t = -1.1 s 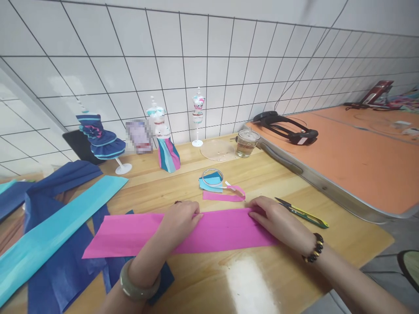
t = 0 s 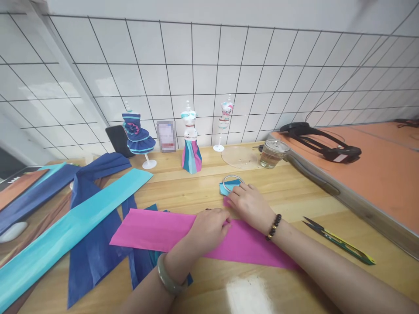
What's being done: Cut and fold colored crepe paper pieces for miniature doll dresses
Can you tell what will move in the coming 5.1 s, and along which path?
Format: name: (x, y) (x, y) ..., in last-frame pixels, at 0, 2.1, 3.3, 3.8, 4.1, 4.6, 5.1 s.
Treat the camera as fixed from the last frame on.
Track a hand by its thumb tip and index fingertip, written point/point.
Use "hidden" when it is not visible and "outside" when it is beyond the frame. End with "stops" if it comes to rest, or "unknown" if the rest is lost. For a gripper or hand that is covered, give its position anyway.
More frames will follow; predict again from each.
light blue paper rectangle: hidden (218, 208) (262, 241) (266, 222) (286, 211) (277, 228) (277, 229)
pale turquoise paper rectangle: (228, 187) (220, 196) (204, 192) stops
left hand: (228, 224)/(230, 225) (225, 209)/(227, 203) (257, 224)/(251, 213) (238, 213)/(234, 203) (227, 216)/(232, 217) (243, 234)/(250, 233) (263, 262)/(263, 236)
right hand: (229, 200)/(232, 203) (225, 203)/(225, 198) (271, 256)/(255, 244) (285, 234)/(275, 230) (304, 226)/(296, 221) (295, 242)/(281, 234) (296, 242)/(281, 235)

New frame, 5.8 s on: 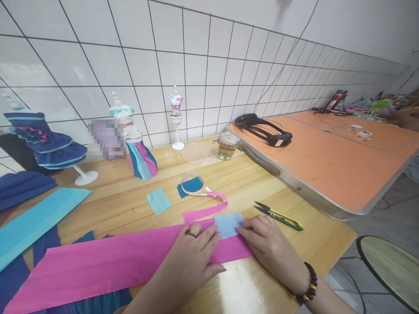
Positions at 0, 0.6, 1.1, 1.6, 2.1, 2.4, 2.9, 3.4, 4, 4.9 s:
light blue paper rectangle: (228, 225) (233, 221) (244, 206) stops
small pink paper rectangle: (232, 225) (232, 225) (232, 225) (229, 226) (213, 222) (209, 228) stops
left hand: (225, 272)/(222, 237) (223, 267)/(220, 234) (221, 265)/(218, 236) (217, 263)/(215, 241) (210, 248)/(214, 233) (196, 239)/(207, 218) (198, 228)/(208, 229) (196, 229)/(203, 218) (195, 226)/(198, 208) (193, 228)/(200, 215)
right hand: (246, 234)/(235, 231) (252, 231)/(242, 226) (256, 215)/(249, 212) (247, 231)/(239, 229) (224, 230)/(211, 228) (217, 235)/(205, 225) (222, 232)/(209, 227) (222, 231)/(210, 228) stops

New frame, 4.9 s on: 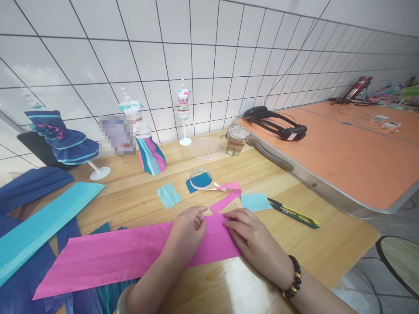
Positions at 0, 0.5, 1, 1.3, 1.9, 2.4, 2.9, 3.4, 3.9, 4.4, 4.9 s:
light blue paper rectangle: (256, 202) (256, 202) (256, 202) (256, 202) (253, 201) (252, 206) (251, 205) (240, 207) (210, 222) (211, 223) (214, 220)
left hand: (203, 222)/(210, 210) (200, 223)/(212, 211) (199, 221)/(204, 203) (198, 221)/(203, 202) (201, 223)/(208, 234) (202, 228)/(209, 229) (200, 229)/(209, 225) (200, 228)/(209, 226) (197, 229)/(204, 205) (195, 230)/(206, 215) (201, 229)/(209, 230)
right hand: (232, 228)/(220, 226) (232, 228)/(221, 226) (232, 229)/(221, 225) (232, 229)/(220, 227) (254, 216)/(244, 213) (268, 207)/(256, 202) (271, 212)/(252, 206) (249, 212)/(239, 208) (219, 230)/(214, 225) (220, 230)/(215, 225) (235, 225)/(216, 217)

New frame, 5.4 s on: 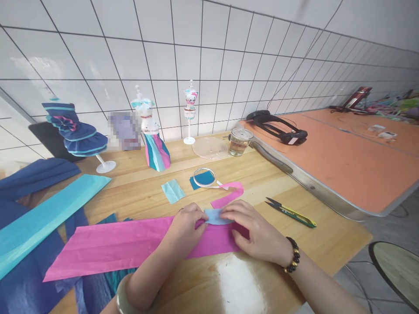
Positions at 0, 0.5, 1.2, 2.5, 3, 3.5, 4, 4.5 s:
light blue paper rectangle: (218, 216) (242, 205) (244, 204) (244, 204) (244, 204) (243, 204) (208, 219) (208, 221)
small pink paper rectangle: (220, 220) (220, 220) (211, 220) (211, 221) (212, 221) (214, 220) hidden hidden
left hand: (204, 223)/(211, 223) (198, 217)/(207, 207) (197, 216)/(204, 203) (196, 221)/(203, 201) (196, 221)/(202, 201) (193, 222)/(204, 200) (195, 220)/(204, 195) (190, 220)/(199, 196)
right hand: (237, 229)/(219, 221) (258, 217)/(244, 212) (224, 229)/(216, 227) (234, 235)/(217, 226) (236, 235)/(219, 226) (260, 212)/(250, 207) (220, 225)/(215, 223) (217, 229)/(213, 225)

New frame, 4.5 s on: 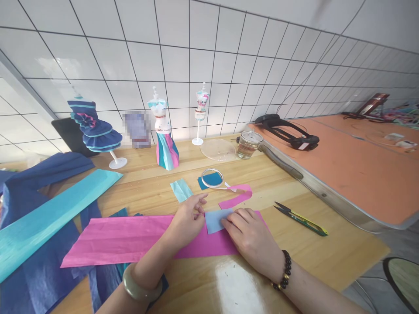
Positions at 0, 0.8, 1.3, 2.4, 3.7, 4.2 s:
left hand: (198, 219)/(208, 196) (201, 213)/(210, 199) (199, 215)/(211, 199) (206, 214)/(210, 201) (206, 214)/(210, 208) (205, 214)/(215, 217)
right hand: (227, 229)/(222, 226) (229, 229)/(223, 225) (227, 229)/(221, 224) (226, 228)/(219, 225) (240, 240)/(229, 229) (240, 240)/(228, 229)

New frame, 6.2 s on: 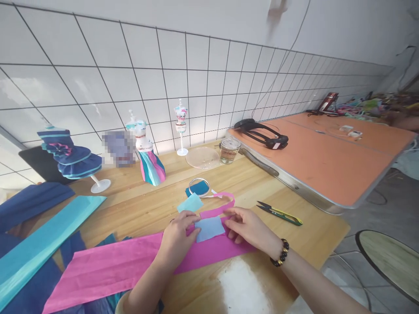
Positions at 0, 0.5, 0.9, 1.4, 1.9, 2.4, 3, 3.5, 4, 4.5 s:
light blue paper rectangle: (210, 229) (208, 230) (204, 227) (196, 226) (195, 226) (210, 228) (251, 216) (255, 221) stops
left hand: (197, 228)/(204, 221) (196, 230)/(203, 221) (194, 226)/(198, 213) (192, 226)/(195, 204) (192, 223)/(195, 203) (185, 231)/(199, 210) (191, 228)/(200, 209) stops
right hand: (226, 220)/(222, 213) (220, 229)/(220, 229) (213, 220)/(218, 224) (202, 221)/(193, 205) (204, 221)/(197, 204) (223, 217)/(221, 226) (262, 211)/(258, 204) (221, 225)/(217, 216) (221, 229)/(216, 216) (219, 225)/(215, 216)

